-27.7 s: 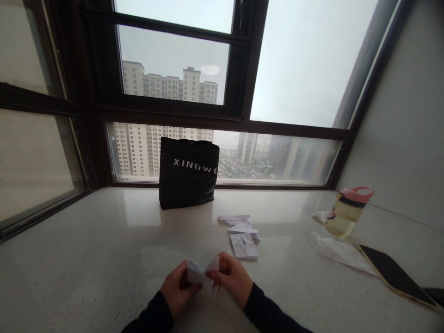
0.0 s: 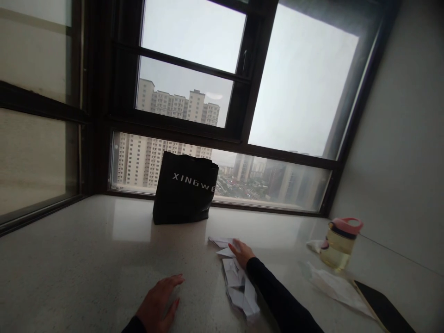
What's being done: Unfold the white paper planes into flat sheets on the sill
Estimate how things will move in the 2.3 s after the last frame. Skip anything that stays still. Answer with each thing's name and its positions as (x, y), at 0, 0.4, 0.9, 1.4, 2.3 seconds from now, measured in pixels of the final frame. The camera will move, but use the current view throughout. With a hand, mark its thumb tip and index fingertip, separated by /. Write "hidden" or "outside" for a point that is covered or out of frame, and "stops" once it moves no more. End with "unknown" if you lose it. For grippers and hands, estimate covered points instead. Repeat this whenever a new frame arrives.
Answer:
creased white paper plane: (245, 300) (236, 321) (231, 317) (197, 301) (193, 326)
squarish folded white paper: (232, 272) (211, 306) (212, 309) hidden hidden
triangular folded white paper: (226, 252) (195, 278) (199, 274) (187, 270) (188, 281)
narrow folded white paper: (221, 242) (194, 241) stops
left hand: (177, 301)/(183, 283) (176, 299)/(183, 283) (178, 298)/(184, 281) (173, 287)/(176, 268) (184, 316)/(183, 277)
right hand: (230, 245)/(231, 241) (198, 266)/(198, 252) outside/(222, 284) (202, 295)/(198, 268) (198, 290)/(199, 262)

